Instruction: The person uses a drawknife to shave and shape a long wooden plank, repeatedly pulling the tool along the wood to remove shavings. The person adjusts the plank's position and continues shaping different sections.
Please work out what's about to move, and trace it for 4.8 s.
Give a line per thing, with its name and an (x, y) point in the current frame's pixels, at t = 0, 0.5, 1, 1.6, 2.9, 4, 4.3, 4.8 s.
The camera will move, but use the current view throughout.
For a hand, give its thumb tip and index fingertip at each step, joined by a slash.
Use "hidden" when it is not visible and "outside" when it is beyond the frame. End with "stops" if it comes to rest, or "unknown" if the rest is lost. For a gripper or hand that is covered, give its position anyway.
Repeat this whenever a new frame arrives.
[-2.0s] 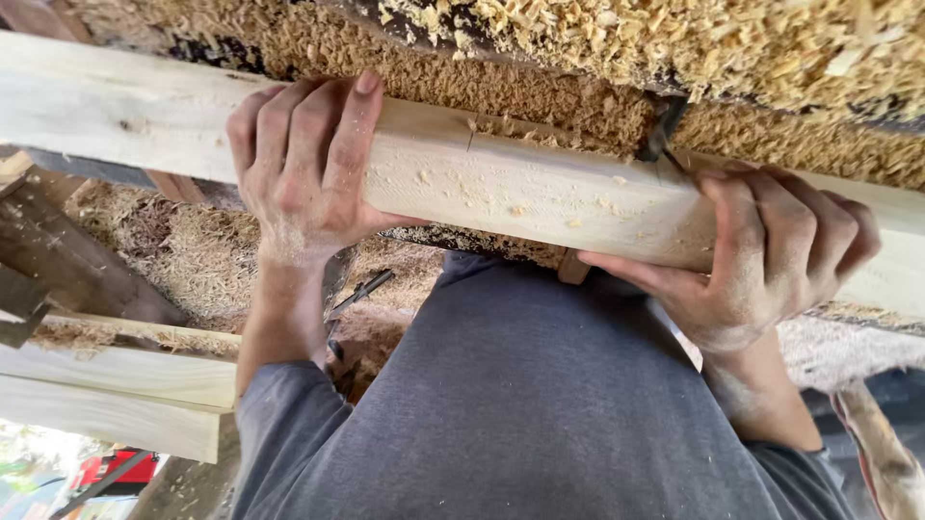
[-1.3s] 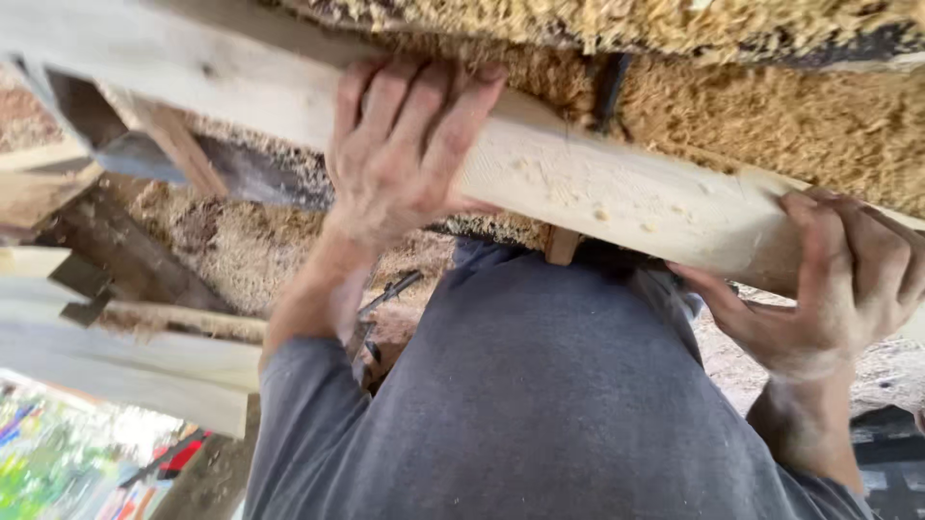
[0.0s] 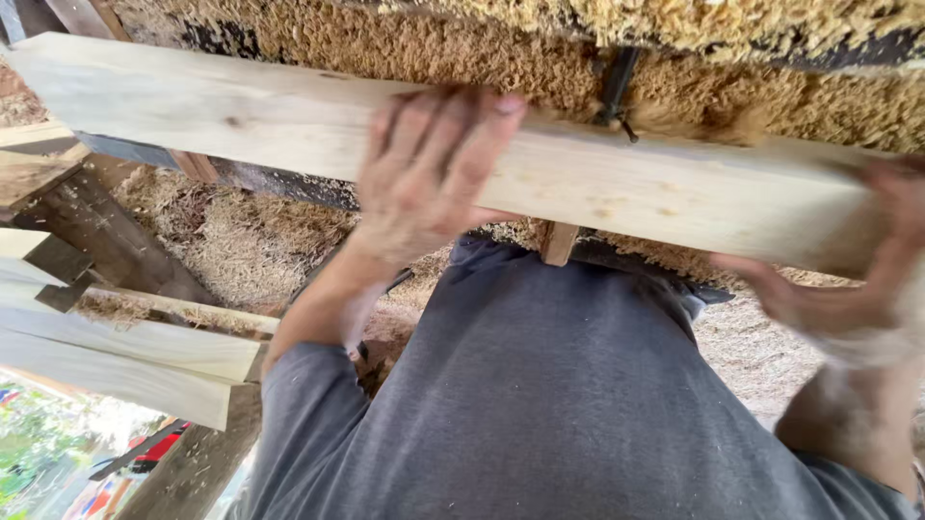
long pale wooden plank with mortise slots: (448, 156) (396, 145) (495, 141) (456, 190) (506, 171) (294, 158) (282, 138) (283, 128)
left hand: (539, 207)/(502, 90) (479, 150)/(477, 104) (440, 174)/(367, 37) (447, 203)/(372, 153) (633, 245)/(672, 275) (457, 240)/(424, 141) (439, 232)/(407, 122) (444, 226)/(405, 108)
right hand: (706, 271)/(814, 182) (739, 269)/(842, 174) (601, 214)/(726, 138) outside unknown

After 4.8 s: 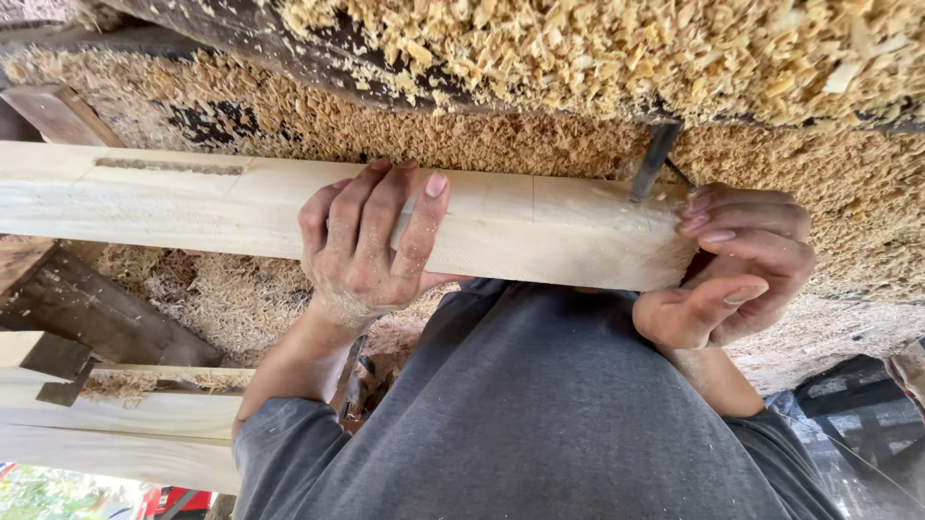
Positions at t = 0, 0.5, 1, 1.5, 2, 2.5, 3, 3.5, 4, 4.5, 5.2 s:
long pale wooden plank with mortise slots: (318, 214) (322, 208) (311, 230) (335, 222) (343, 210) (348, 186) (351, 222) (357, 213) (359, 199) (373, 223) (379, 216)
left hand: (482, 279)/(438, 177) (494, 268)/(437, 173) (496, 265)/(430, 181) (495, 277)/(455, 184) (480, 250)/(455, 180) (482, 241)/(448, 158) (514, 270)/(469, 181) (475, 214)/(476, 187) (499, 240)/(469, 173) (535, 279)/(498, 193) (486, 223)/(495, 193)
right hand: (754, 283)/(725, 243) (782, 292)/(753, 227) (798, 246)/(771, 199) (795, 269)/(769, 225) (826, 289)/(781, 235) (845, 280)/(824, 195) (810, 280)/(796, 225) (844, 292)/(807, 230) (892, 269)/(843, 200) (839, 282)/(821, 225) (878, 298)/(839, 236)

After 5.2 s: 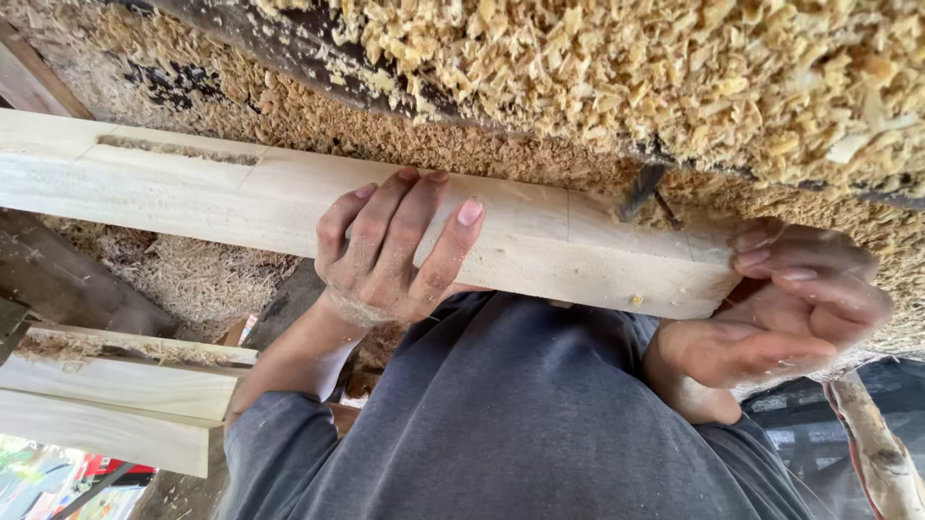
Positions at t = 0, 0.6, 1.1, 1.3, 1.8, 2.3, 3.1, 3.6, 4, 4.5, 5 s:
long pale wooden plank with mortise slots: (347, 211) (338, 225) (348, 221) (351, 220) (353, 209) (358, 227) (362, 219) (367, 222) (364, 223) (368, 222) (368, 205)
left hand: (458, 228)/(469, 203) (514, 284)/(474, 200) (491, 257)/(483, 208) (468, 230)/(485, 211) (481, 239)/(481, 199) (521, 294)/(512, 210) (483, 239)/(504, 214) (539, 293)/(503, 207) (524, 270)/(523, 216) (507, 248)/(531, 224) (507, 243)/(526, 215)
right hand: (823, 347)/(796, 282) (810, 322)/(795, 265) (816, 343)/(794, 274) (833, 342)/(810, 270) (802, 314)/(889, 308) (827, 329)/(813, 276) (840, 352)/(882, 288) (854, 301)/(858, 244) (867, 319)/(863, 268) (885, 339)/(881, 280) (870, 359)/(862, 288)

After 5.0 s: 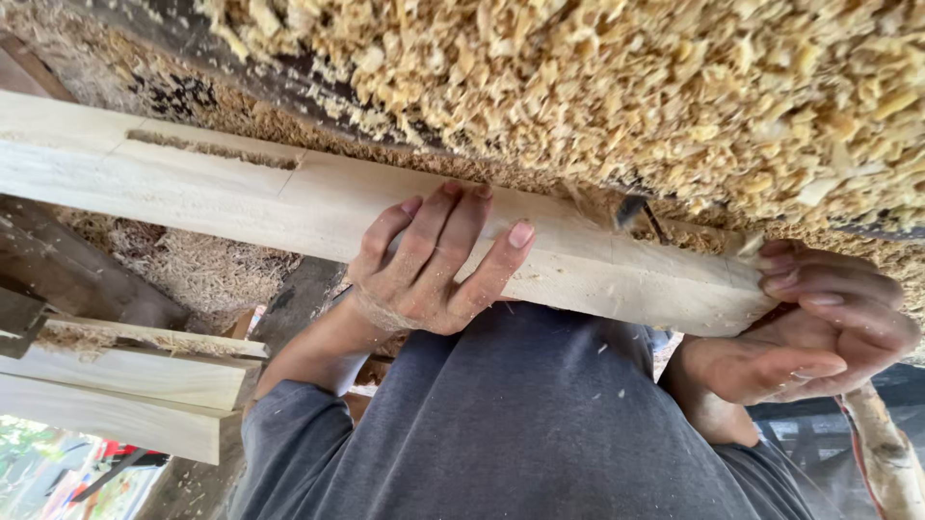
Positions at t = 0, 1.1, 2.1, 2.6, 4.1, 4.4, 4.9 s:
long pale wooden plank with mortise slots: (369, 214) (350, 231) (356, 229) (384, 220) (380, 211) (395, 211) (370, 218)
left hand: (500, 250)/(516, 227) (503, 242)/(500, 209) (517, 254)/(489, 203) (512, 257)/(497, 213) (532, 264)/(518, 205) (536, 276)/(512, 203) (523, 265)/(520, 214)
right hand: (835, 364)/(833, 298) (799, 303)/(818, 263) (808, 282)/(808, 254) (830, 283)/(819, 266) (839, 286)/(832, 263) (837, 288)/(835, 258) (823, 315)/(830, 281)

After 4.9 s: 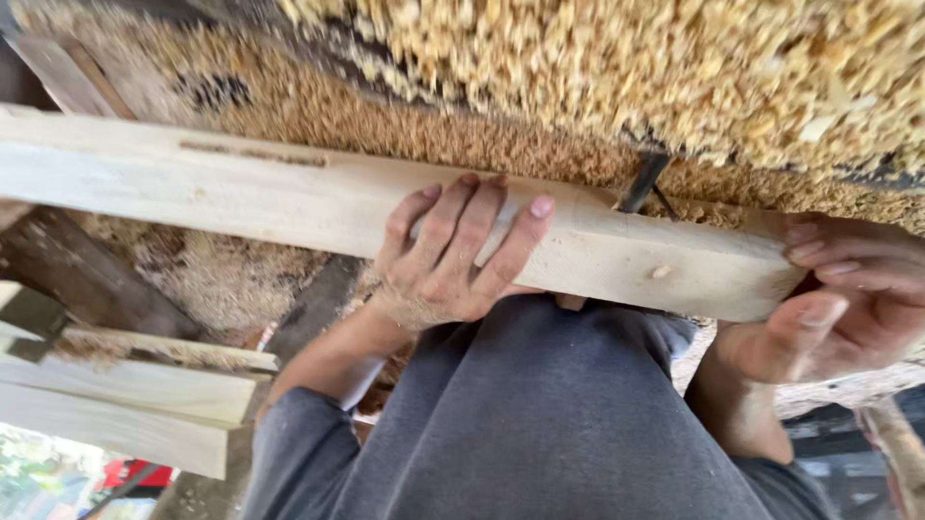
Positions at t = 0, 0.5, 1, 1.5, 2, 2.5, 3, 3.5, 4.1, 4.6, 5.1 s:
long pale wooden plank with mortise slots: (390, 211) (379, 201) (348, 208) (361, 207) (355, 200) (353, 203) (351, 211) (354, 210) (369, 202) (396, 207) (353, 200)
left hand: (536, 258)/(533, 202) (499, 220)/(497, 179) (507, 269)/(473, 178) (486, 265)/(447, 175) (482, 274)/(443, 182) (474, 276)/(434, 173) (499, 270)/(450, 179) (493, 269)/(459, 170) (513, 255)/(494, 186) (534, 220)/(550, 192) (492, 254)/(440, 167)
right hand: (835, 298)/(840, 267) (792, 269)/(838, 230) (741, 263)/(779, 246) (758, 273)/(765, 246) (770, 276)/(759, 241) (778, 265)/(759, 237) (743, 276)/(742, 249) (766, 275)/(768, 246) (812, 211)/(832, 200) (869, 274)/(865, 239) (727, 259)/(747, 232)

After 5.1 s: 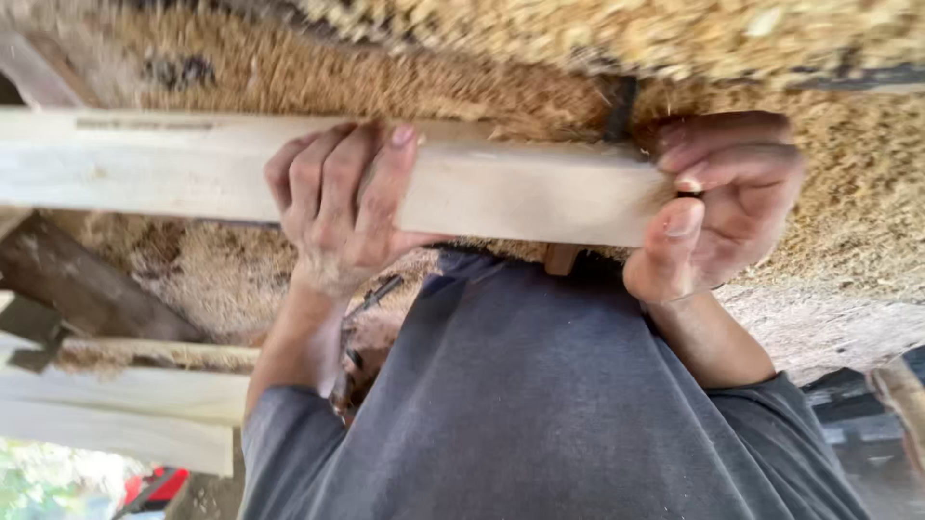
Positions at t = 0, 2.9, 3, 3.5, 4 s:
long pale wooden plank with pencil marks: hidden (121, 380) (140, 366) (275, 318) (371, 331)
left hand: (474, 221)/(409, 130) (124, 379)/(133, 352) (151, 365)/(151, 337) (412, 335)/(393, 292) (212, 357)/(196, 336)
right hand: (701, 198)/(720, 170) (245, 375)/(202, 348) (241, 380)/(196, 352) (377, 344)/(323, 288) (595, 325)/(552, 257)

